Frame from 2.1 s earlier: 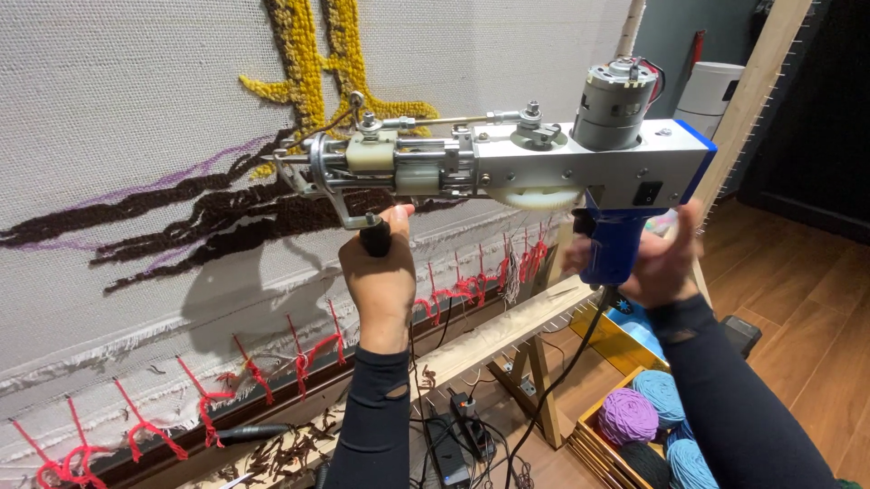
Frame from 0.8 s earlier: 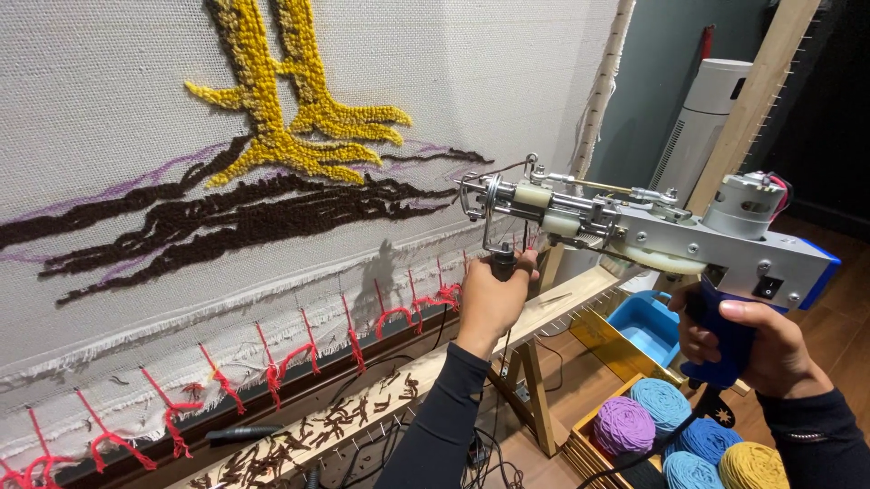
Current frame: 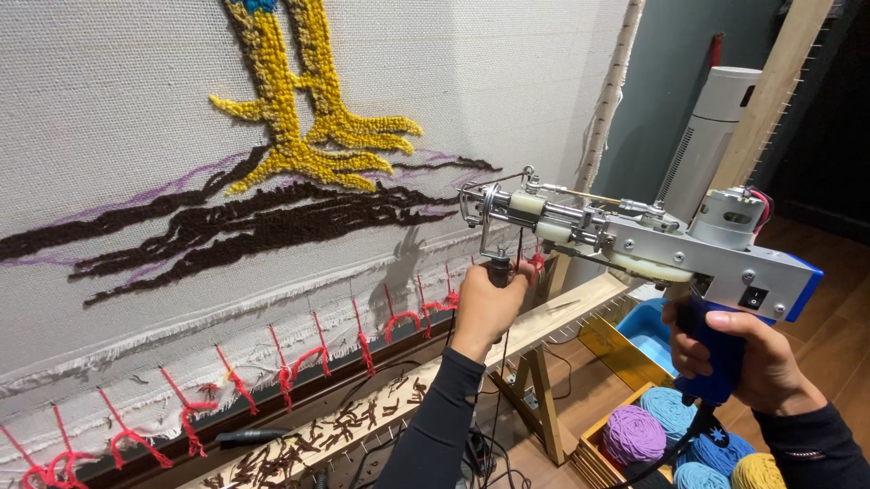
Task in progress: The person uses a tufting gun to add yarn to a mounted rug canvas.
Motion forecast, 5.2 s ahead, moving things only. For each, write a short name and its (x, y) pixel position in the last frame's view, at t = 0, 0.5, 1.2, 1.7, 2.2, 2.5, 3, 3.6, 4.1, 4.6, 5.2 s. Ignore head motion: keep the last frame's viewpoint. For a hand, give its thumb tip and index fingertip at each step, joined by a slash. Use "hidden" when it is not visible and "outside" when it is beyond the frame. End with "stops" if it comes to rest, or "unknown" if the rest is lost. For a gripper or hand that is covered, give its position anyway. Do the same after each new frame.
silver and blue tufting gun: (661, 253) (678, 251) (630, 253) (632, 250) (640, 250) (614, 248) (571, 253) (578, 249) (579, 239) (634, 243) (665, 255)
left hand: (524, 274)/(524, 274) (534, 260)/(521, 253) (503, 262)/(495, 274) (505, 263)/(499, 276) (517, 264)/(507, 277) (499, 258)/(494, 275) (475, 250)/(468, 255) (477, 242)/(466, 247) (468, 240)/(462, 244) (506, 259)/(506, 258) (537, 282)/(538, 287)
right hand: (719, 316)/(666, 320) (729, 313)/(676, 315) (683, 313)/(637, 322) (686, 313)/(643, 321) (696, 313)/(653, 321) (665, 314)/(632, 322) (607, 322)/(611, 335) (613, 317)/(603, 322) (614, 311)/(606, 317) (678, 314)/(650, 314) (727, 327)/(682, 323)

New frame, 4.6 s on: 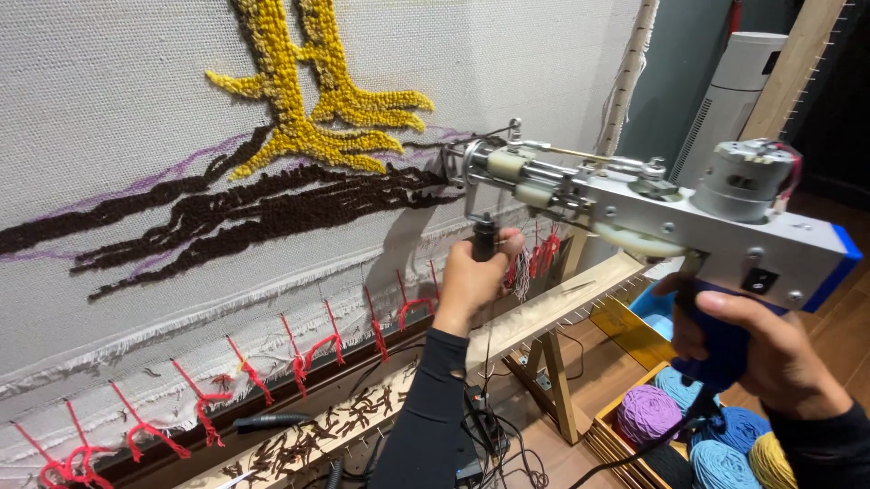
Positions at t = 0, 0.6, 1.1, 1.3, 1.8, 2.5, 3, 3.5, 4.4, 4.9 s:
silver and blue tufting gun: (655, 221) (688, 234) (663, 235) (659, 233) (621, 230) (582, 227) (585, 212) (645, 216) (668, 228) (695, 216)
left hand: (519, 240)/(517, 239) (550, 265)/(552, 269) (531, 252)/(530, 265) (529, 254)/(527, 268) (507, 245)/(501, 254) (490, 236)/(471, 233) (485, 222)/(462, 223) (516, 242)/(506, 235) (530, 258)/(534, 262) (449, 187)/(433, 174)
right hand: (703, 296)/(672, 296) (754, 309)/(703, 305) (730, 305)/(677, 307) (725, 305)/(672, 309) (685, 302)/(668, 315) (627, 296)/(627, 314) (630, 286)/(623, 296) (707, 298)/(681, 302) (747, 300)/(689, 305) (778, 294)/(704, 294)

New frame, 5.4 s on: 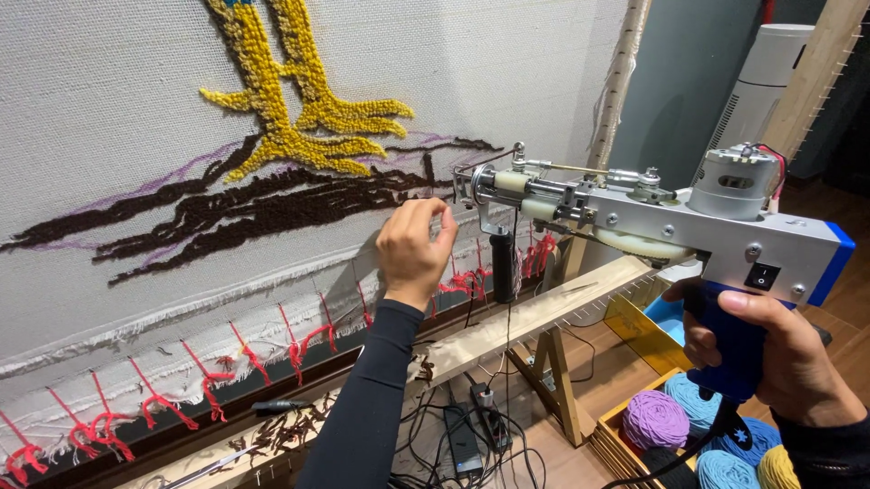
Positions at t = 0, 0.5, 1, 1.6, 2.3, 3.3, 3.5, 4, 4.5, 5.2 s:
silver and blue tufting gun: (655, 224) (654, 225) (645, 227) (640, 227) (636, 229) (586, 222) (580, 220) (571, 216) (568, 211) (639, 226)
left hand: (443, 207)/(439, 209) (441, 207)/(439, 205) (457, 225)/(454, 222) (518, 258)/(520, 260) (513, 280)/(512, 280) (488, 254)/(472, 251) (480, 253)/(465, 250) (475, 245)/(458, 241) (472, 240)/(454, 235) (515, 247)/(514, 247)
right hand: (728, 297)/(676, 297) (727, 296)/(674, 298) (720, 298)/(668, 300) (716, 296)/(664, 299) (714, 295)/(662, 300) (644, 290)/(632, 296) (635, 287)/(613, 298) (620, 282)/(593, 299) (615, 277)/(587, 296) (709, 306)/(659, 314)

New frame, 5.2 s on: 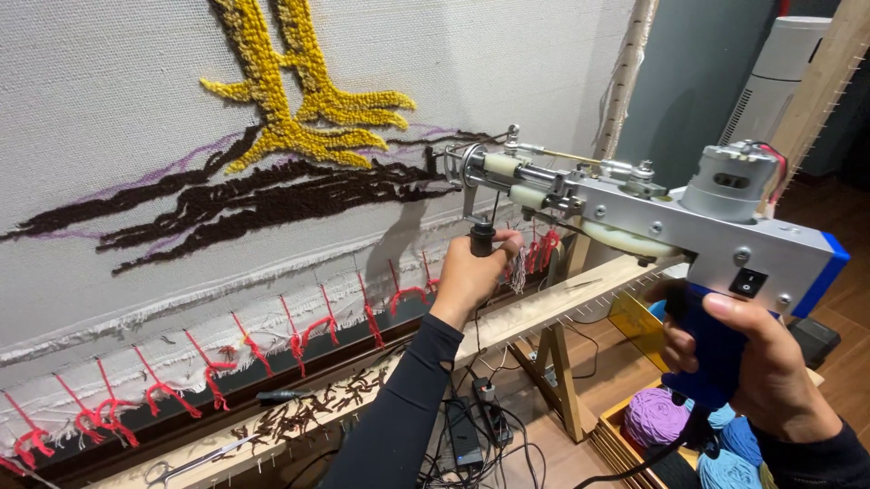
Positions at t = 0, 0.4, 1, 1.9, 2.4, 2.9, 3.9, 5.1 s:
silver and blue tufting gun: (643, 220) (666, 216) (685, 206) (635, 222) (632, 220) (572, 217) (579, 207) (631, 219)
left hand: (517, 240)/(516, 240) (526, 231)/(502, 224) (526, 242)/(532, 245) (513, 260)/(520, 266) (519, 255)/(517, 267) (488, 240)/(480, 241) (488, 223)/(474, 216) (526, 251)/(523, 258)
right hand: (711, 301)/(661, 309) (741, 300)/(684, 310) (767, 290)/(687, 294) (719, 290)/(661, 294) (715, 288)/(658, 290) (639, 283)/(625, 295) (637, 280)/(612, 291) (714, 281)/(673, 288)

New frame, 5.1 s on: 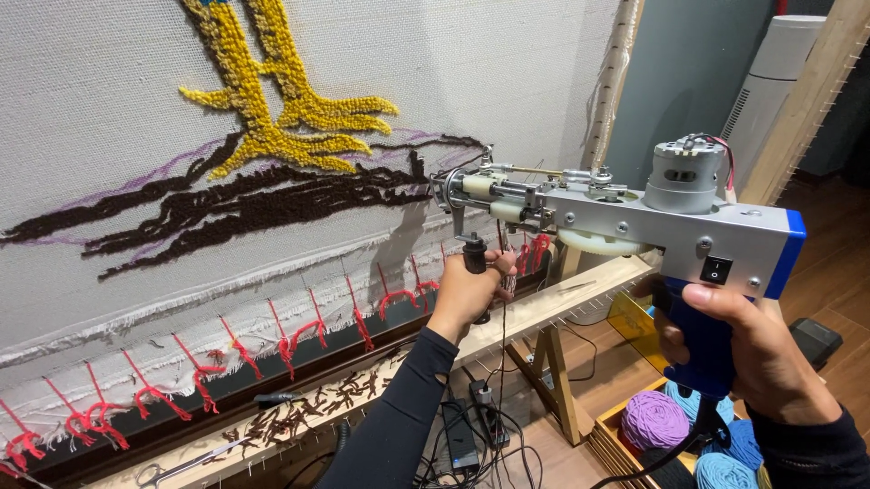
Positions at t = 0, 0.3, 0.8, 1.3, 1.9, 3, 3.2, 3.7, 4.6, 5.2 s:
silver and blue tufting gun: (612, 223) (603, 222) (557, 218) (547, 217) (559, 206) (692, 188) (691, 183) (682, 185) (674, 185) (666, 188)
left hand: (510, 256)/(509, 263) (506, 253)/(504, 263) (473, 241)/(467, 242) (464, 239)/(459, 235) (467, 224)/(460, 222) (456, 203)/(432, 194) (426, 191)/(414, 177) (428, 202)/(419, 199) (417, 197)/(407, 183) (403, 179)/(394, 178)
right hand: (690, 285)/(654, 292) (684, 286)/(660, 295) (614, 283)/(598, 304) (597, 280)/(576, 297) (610, 274)/(586, 288) (766, 277)/(703, 270) (763, 274)/(694, 259) (755, 274)/(690, 261) (750, 271)/(689, 260) (742, 272)/(691, 260)

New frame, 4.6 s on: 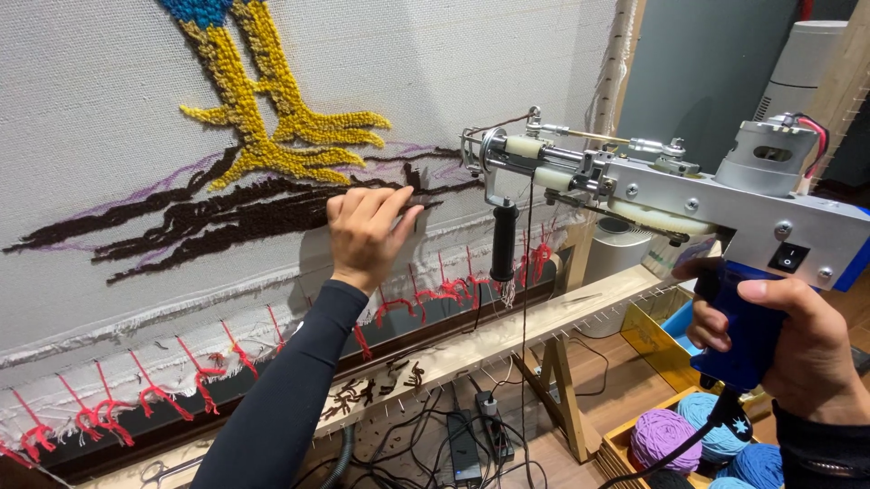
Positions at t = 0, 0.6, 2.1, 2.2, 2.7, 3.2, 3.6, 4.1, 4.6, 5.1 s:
silver and blue tufting gun: (673, 197) (664, 200) (634, 226) (634, 226) (629, 226) (625, 224) (604, 225) (541, 241) (535, 232) (571, 222)
left hand: (417, 208)/(407, 194) (403, 190)/(395, 189) (514, 266)/(517, 272) (514, 268)/(517, 273) (510, 278)/(514, 280) (517, 269)/(508, 283) (509, 265)/(498, 274) (458, 251)/(442, 251) (444, 246)/(434, 242) (472, 239)/(462, 228)
right hand: (749, 285)/(691, 273) (740, 285)/(691, 272) (712, 295)/(675, 293) (712, 296)/(671, 293) (706, 293)/(669, 291) (701, 294)/(666, 290) (677, 290)/(657, 290) (590, 311)/(591, 335) (579, 306)/(574, 321) (632, 302)/(626, 309)

